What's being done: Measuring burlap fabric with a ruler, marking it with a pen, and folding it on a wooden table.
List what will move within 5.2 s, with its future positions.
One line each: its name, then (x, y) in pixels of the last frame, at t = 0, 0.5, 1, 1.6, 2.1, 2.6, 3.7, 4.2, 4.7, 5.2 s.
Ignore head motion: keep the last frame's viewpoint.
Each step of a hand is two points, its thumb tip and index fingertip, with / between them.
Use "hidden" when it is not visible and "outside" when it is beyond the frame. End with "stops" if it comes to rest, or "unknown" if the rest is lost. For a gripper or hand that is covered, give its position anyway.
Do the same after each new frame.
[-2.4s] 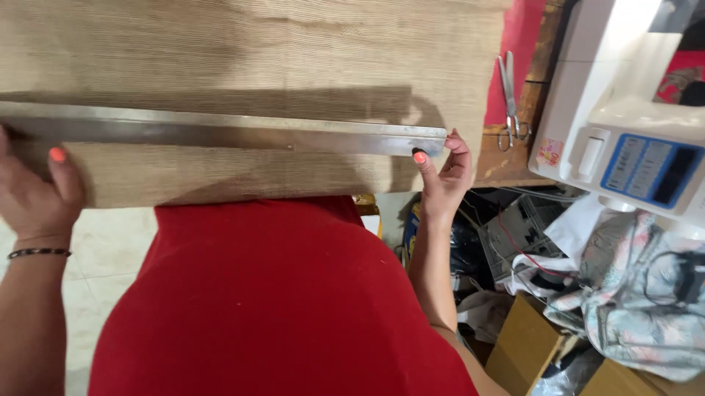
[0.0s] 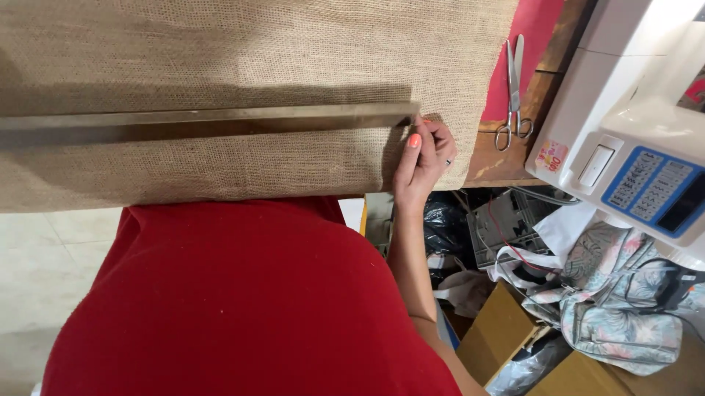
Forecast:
long metal ruler: (187, 121) (419, 121) (357, 181) (477, 180) (146, 76) (320, 77) (348, 77) (344, 79) (342, 79) (330, 79)
right hand: (412, 139)/(414, 114) (387, 138)/(408, 120) (386, 126)/(416, 106) (390, 130)/(413, 115) (391, 130)/(418, 105) (394, 133)/(425, 111) (407, 130)/(435, 111) stops

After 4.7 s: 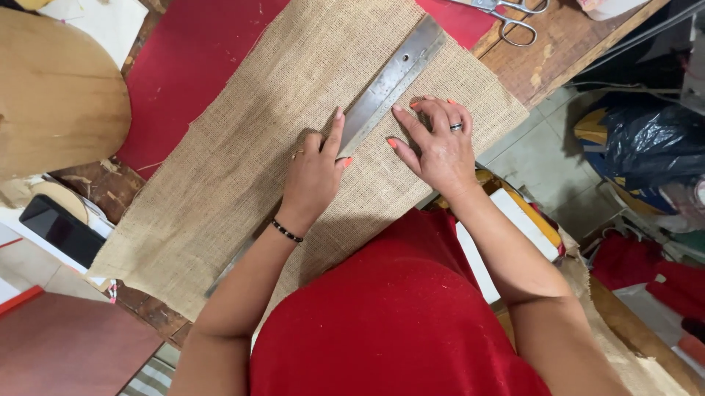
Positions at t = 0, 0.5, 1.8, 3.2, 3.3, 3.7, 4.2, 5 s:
long metal ruler: (337, 148) (337, 153) (268, 253) stops
black smartphone with strap: (64, 231) (64, 231) (64, 231) (6, 280) outside outside (35, 293) (127, 203)
cardboard circle with white paper: (61, 202) (61, 202) (61, 202) (68, 219) (102, 220) (156, 220) outside outside
left hand: (344, 161)/(338, 116) (344, 162)/(338, 115) (109, 281)/(54, 288) (10, 306)/outside (3, 315)/outside (16, 326)/outside (52, 315)/(18, 299) (137, 247)/(77, 215)
right hand: (390, 141)/(395, 109) (389, 141)/(394, 111) (117, 250)/(71, 247) (58, 211)/(66, 200) (89, 219)/(106, 207) (147, 234)/(156, 207) outside outside

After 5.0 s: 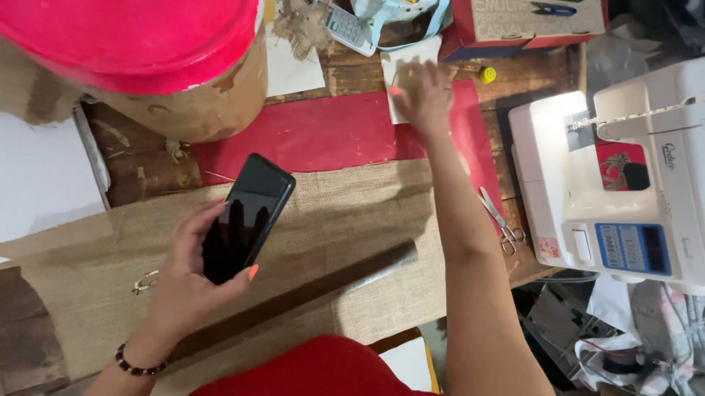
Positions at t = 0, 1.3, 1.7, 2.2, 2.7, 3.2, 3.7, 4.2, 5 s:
large burlap sheet: (281, 270) (281, 270) (281, 270) (281, 270) (281, 270) (281, 270) (281, 270) (284, 265) (295, 264)
black smartphone with strap: (247, 218) (422, 92) (414, 96) stops
cardboard circle with white paper: (412, 84) (395, 93) stops
white paper notepad: (44, 176) (44, 176) (24, 163) (45, 161) (39, 149) (50, 197) (22, 147) stops
small burlap scrap: (33, 93) (33, 93) (33, 93) (33, 93) (26, 16) (57, 10) hidden hidden hidden
left hand: (251, 269)/(224, 208) (272, 234)/(279, 210) (23, 204)/outside (75, 223)/outside (50, 208)/outside outside (149, 218)/(141, 177) (186, 238)/(176, 197) (178, 295)/(133, 234)
right hand: (409, 92)/(417, 66) (444, 106)/(439, 96) (170, 183)/(163, 177) (62, 168)/(91, 155) (51, 17)/(50, 24) (72, 42)/(55, 23) (240, 250)/(231, 192) (370, 254)/(387, 221) (345, 191)/(357, 193)

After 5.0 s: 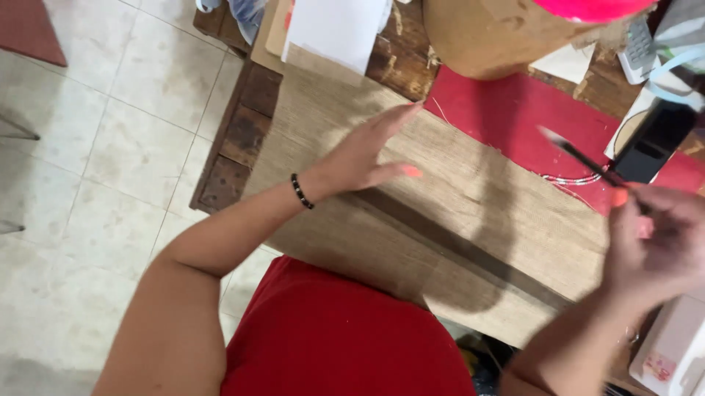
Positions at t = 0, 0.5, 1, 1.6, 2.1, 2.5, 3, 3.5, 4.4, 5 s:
black pen with white cap: (589, 163) (305, 39) outside outside outside outside outside outside outside outside
left hand: (412, 172)/(417, 106) (280, 25)/(299, 15) outside outside stops
right hand: (602, 184)/(620, 193) (330, 98)/(332, 40) outside outside outside outside outside outside outside outside

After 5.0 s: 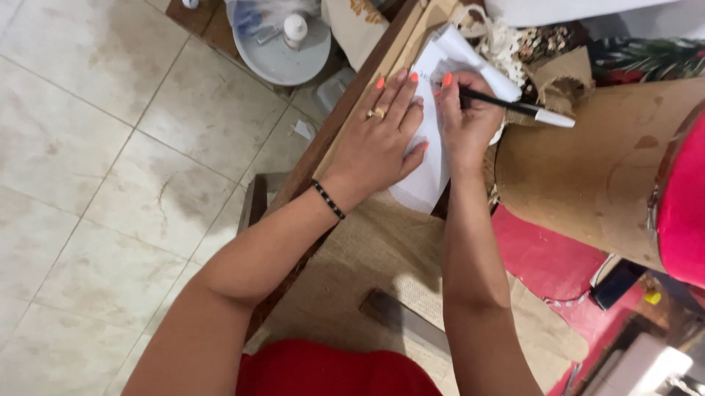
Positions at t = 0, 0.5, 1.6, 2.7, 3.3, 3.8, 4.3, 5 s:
black pen with white cap: (506, 105) (508, 104) (512, 103) (513, 128) (513, 135) stops
right hand: (449, 79)/(446, 87) (447, 81)/(445, 89) (455, 84)/(451, 91) (460, 96)/(459, 99) (464, 103)/(462, 105) (466, 104)/(463, 108) stops

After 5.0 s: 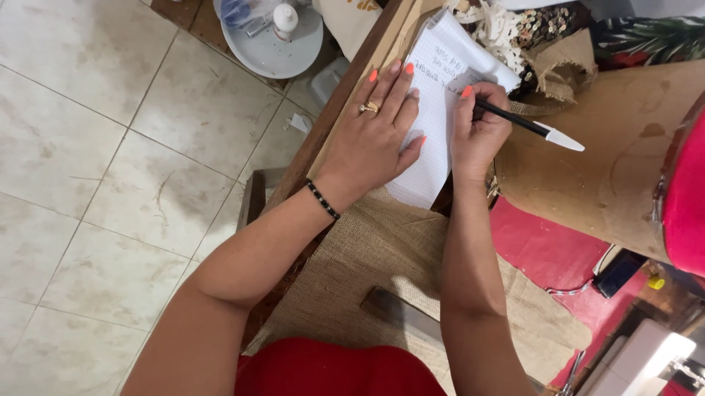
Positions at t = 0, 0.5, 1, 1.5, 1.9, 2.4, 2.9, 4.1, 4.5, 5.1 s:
long metal ruler: (432, 332) (432, 332) (432, 332) (432, 332) (432, 332) (432, 332) (432, 332) outside outside (495, 351)
black pen with white cap: (520, 121) (506, 120) (505, 121) (509, 121) (509, 119) (530, 109) outside outside outside outside
left hand: (424, 132)/(413, 93) (424, 132)/(422, 90) (426, 132)/(428, 92) (425, 133)/(429, 92) (425, 132)/(429, 91) (431, 138)/(433, 92) (463, 262)/(453, 200) (542, 374)/(557, 339) unknown
right hand: (472, 90)/(469, 95) (449, 90)/(447, 95) (446, 90)/(444, 96) (451, 91)/(450, 96) (456, 90)/(452, 94) (472, 95)/(465, 98) (572, 379)/(571, 365) outside outside outside

